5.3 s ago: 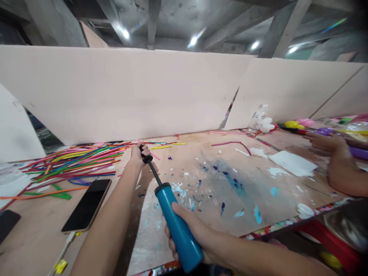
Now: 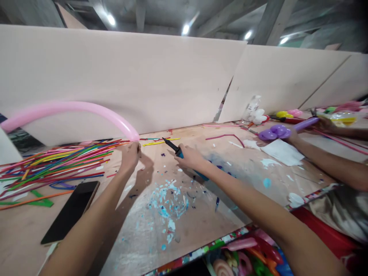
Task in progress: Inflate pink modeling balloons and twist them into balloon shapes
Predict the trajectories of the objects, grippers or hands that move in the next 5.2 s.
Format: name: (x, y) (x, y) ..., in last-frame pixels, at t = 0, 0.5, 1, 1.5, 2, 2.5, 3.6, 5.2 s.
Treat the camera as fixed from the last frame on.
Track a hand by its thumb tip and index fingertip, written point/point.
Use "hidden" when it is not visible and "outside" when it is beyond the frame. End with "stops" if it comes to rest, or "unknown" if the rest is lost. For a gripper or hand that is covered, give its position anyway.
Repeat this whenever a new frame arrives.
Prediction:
teal hand balloon pump: (190, 163) (203, 152) stops
long pink modeling balloon: (72, 106) (95, 70) (193, 53) (210, 50) (209, 54) (205, 59) (198, 64) (227, 147)
left hand: (141, 145)/(137, 151) (166, 156)/(164, 164) (164, 168)/(162, 174) (164, 168)/(162, 173) (164, 168)/(162, 173) (155, 160)/(155, 168) (141, 151)/(138, 160) (119, 144)/(116, 148)
right hand: (174, 158)/(179, 150) (164, 127)/(165, 129) (173, 136)/(172, 141) (171, 140)/(172, 143) (170, 140)/(171, 143) (161, 143)/(164, 146) (159, 135)/(162, 140) unknown

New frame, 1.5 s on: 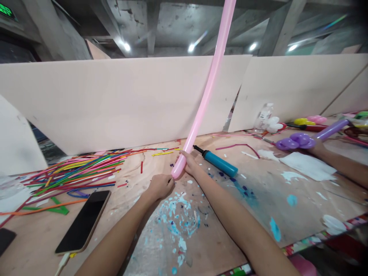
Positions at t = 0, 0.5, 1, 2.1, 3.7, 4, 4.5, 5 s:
long pink modeling balloon: (215, 67) (214, 71) (211, 75) (205, 80) (240, 159) (223, 148) (197, 209) (205, 160)
left hand: (173, 180)/(171, 185) (173, 180)/(171, 185) (165, 171)/(164, 180) (151, 162)/(148, 171) (131, 155)/(128, 159) (97, 143)/(95, 150) (114, 137)/(108, 150) (122, 144)/(120, 150)
right hand: (180, 151)/(180, 153) (179, 151)/(180, 154) (171, 154)/(173, 157) (169, 146)/(171, 151) unknown

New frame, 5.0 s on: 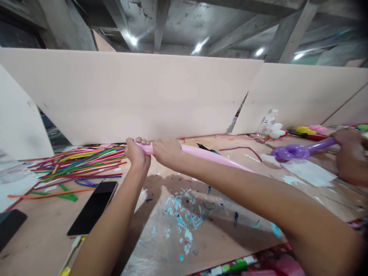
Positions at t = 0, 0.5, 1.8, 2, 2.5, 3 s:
long pink modeling balloon: (216, 158) (251, 163) (209, 124) (210, 130) (220, 154) (219, 157)
left hand: (136, 137)/(134, 142) (140, 142)/(136, 141) (152, 154)/(149, 153) (151, 155)/(150, 154) (154, 154)/(156, 154) (153, 155)/(155, 156)
right hand: (158, 149)/(157, 148) (163, 144)/(160, 142) (165, 158)/(163, 151) (169, 157)/(164, 151) (173, 155)/(168, 151) (170, 160)/(170, 159)

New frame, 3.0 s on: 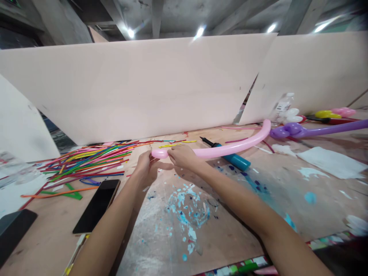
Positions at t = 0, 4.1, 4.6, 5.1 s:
long pink modeling balloon: (224, 150) (229, 130) (238, 126) (228, 126)
left hand: (154, 152)/(155, 153) (175, 163)/(173, 167) (174, 163)/(172, 163) (174, 164)/(174, 164)

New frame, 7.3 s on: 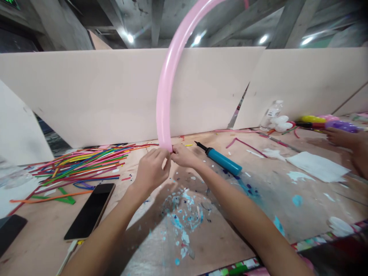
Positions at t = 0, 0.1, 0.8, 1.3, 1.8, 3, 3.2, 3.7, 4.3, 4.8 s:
long pink modeling balloon: (174, 52) (157, 58) (63, 96) (61, 94) (57, 95) (50, 124) (51, 139) (75, 176) (86, 174) (91, 172)
left hand: (172, 161)/(173, 160) (181, 168)/(185, 160) (166, 167)/(166, 159) (163, 164)/(164, 161) (163, 164)/(165, 162) (164, 167)/(163, 171) (163, 165)/(161, 170) (163, 157)/(165, 164) (161, 155)/(160, 161) (158, 148)/(156, 158)
right hand: (170, 156)/(169, 159) (169, 159)/(165, 158) (166, 164)/(166, 167) (168, 164)/(166, 166) (168, 164)/(167, 166) (166, 167)/(171, 173) (166, 165)/(171, 170) (165, 155)/(171, 161) (163, 152)/(166, 158) (162, 151)/(163, 156)

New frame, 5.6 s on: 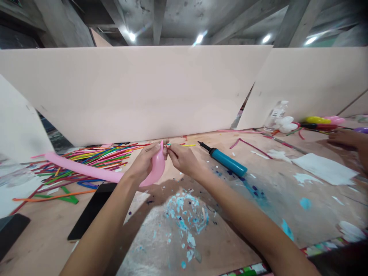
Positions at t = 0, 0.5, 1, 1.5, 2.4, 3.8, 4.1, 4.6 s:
long pink modeling balloon: (98, 173) (81, 166) (85, 167) (101, 146) (117, 152) (115, 154) (104, 173) (89, 176)
left hand: (161, 143)/(166, 144) (165, 153)/(168, 151) (169, 152)/(172, 151) (158, 157)/(164, 159) (167, 148)/(169, 155) (164, 155)/(164, 156) stops
right hand: (169, 149)/(168, 155) (169, 152)/(172, 159) (171, 146)/(178, 153) (164, 157)/(169, 163) (168, 148)/(166, 150) (169, 151)/(172, 159) (166, 152)/(169, 158) (166, 153)/(173, 161)

